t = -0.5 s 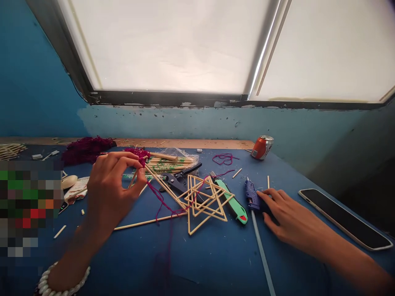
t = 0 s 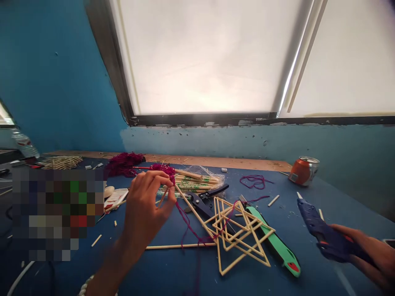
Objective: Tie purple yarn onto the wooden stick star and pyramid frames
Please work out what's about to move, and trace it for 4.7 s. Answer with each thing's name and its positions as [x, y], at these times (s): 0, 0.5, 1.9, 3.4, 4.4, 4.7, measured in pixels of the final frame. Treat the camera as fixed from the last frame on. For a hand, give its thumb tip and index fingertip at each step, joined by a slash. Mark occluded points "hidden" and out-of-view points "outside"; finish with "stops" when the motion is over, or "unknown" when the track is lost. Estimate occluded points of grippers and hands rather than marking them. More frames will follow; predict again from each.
left hand: [169, 186]/[170, 188] [167, 188]/[169, 191] [170, 195]/[173, 193] [172, 190]/[172, 193] stops

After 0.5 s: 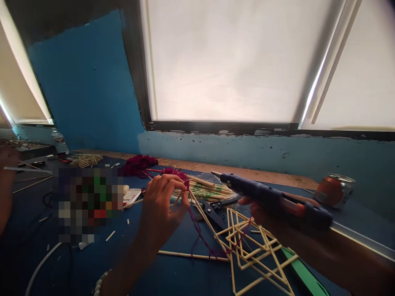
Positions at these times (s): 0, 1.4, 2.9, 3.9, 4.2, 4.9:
left hand: [183, 192]/[185, 195] [186, 199]/[189, 197] [188, 195]/[188, 197] [185, 196]/[186, 198] [187, 196]/[189, 198] [192, 195]/[188, 197]

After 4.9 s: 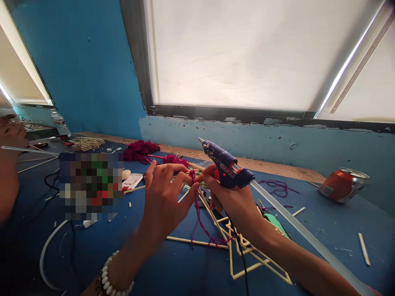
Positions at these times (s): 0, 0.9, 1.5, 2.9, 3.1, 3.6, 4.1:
blue hot glue gun: [226, 164] [224, 169] [222, 173] [239, 200] [257, 196] [238, 197] [238, 197]
left hand: [195, 182]/[190, 184] [187, 178]/[190, 186] [187, 180]/[192, 186] [184, 177]/[187, 187] [185, 178]/[188, 187] stops

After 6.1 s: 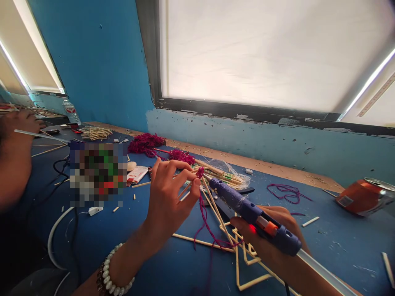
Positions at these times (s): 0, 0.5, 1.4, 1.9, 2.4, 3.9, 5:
blue hot glue gun: [251, 213] [250, 211] [242, 213] [245, 216] [284, 204] [272, 183] [287, 191]
purple yarn strand tied to stick frame: [203, 210] [204, 210] [203, 210] [203, 209] [202, 209] [206, 212] [215, 220]
left hand: [195, 178]/[196, 184] [195, 179]/[197, 185] [195, 179]/[197, 184] [195, 178]/[196, 184] [194, 179]/[196, 185] [198, 182]/[195, 188] [242, 184]/[234, 179]
right hand: [228, 217]/[250, 238] [228, 216]/[253, 234] [230, 220]/[244, 236] [229, 223]/[245, 240] [251, 209]/[272, 236] [276, 182]/[245, 209] [293, 190]/[260, 233]

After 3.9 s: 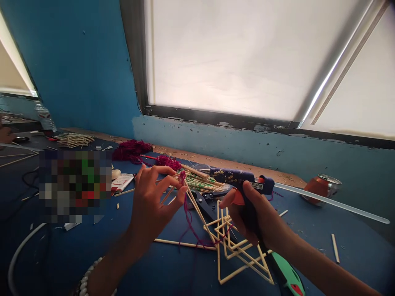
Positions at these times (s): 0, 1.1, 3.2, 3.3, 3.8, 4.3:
blue hot glue gun: [241, 183] [250, 188] [248, 189] [246, 190] [238, 192] [230, 193]
purple yarn strand tied to stick frame: [188, 214] [192, 219] [192, 219] [192, 219] [196, 215] [193, 211]
left hand: [180, 186]/[178, 192] [211, 184]/[208, 181] unknown
right hand: [242, 181]/[221, 208] [255, 187]/[231, 226] [239, 190]/[219, 206] [238, 191]/[217, 204] [229, 198]/[218, 214] [219, 199]/[215, 214]

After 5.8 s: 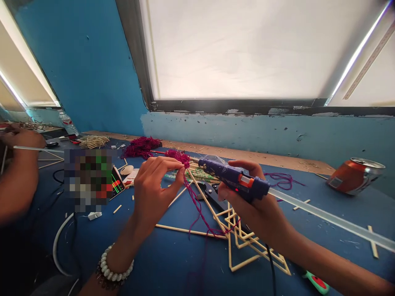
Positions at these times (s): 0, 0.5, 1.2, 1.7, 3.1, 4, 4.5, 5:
blue hot glue gun: [232, 178] [231, 182] [233, 186] hidden [233, 190] [231, 192] [232, 190] [231, 187]
purple yarn strand tied to stick frame: [195, 201] [195, 202] [190, 201] [186, 201] [188, 202] [196, 200] stops
left hand: [182, 170]/[184, 170] [183, 169]/[184, 170] [182, 169]/[184, 170] [182, 169]/[183, 171] [185, 168]/[186, 169] [189, 162]/[189, 164] [187, 170]/[190, 166] [188, 170]/[191, 166]
right hand: [220, 187]/[227, 169] [216, 191]/[220, 174] [214, 193]/[221, 166] unknown

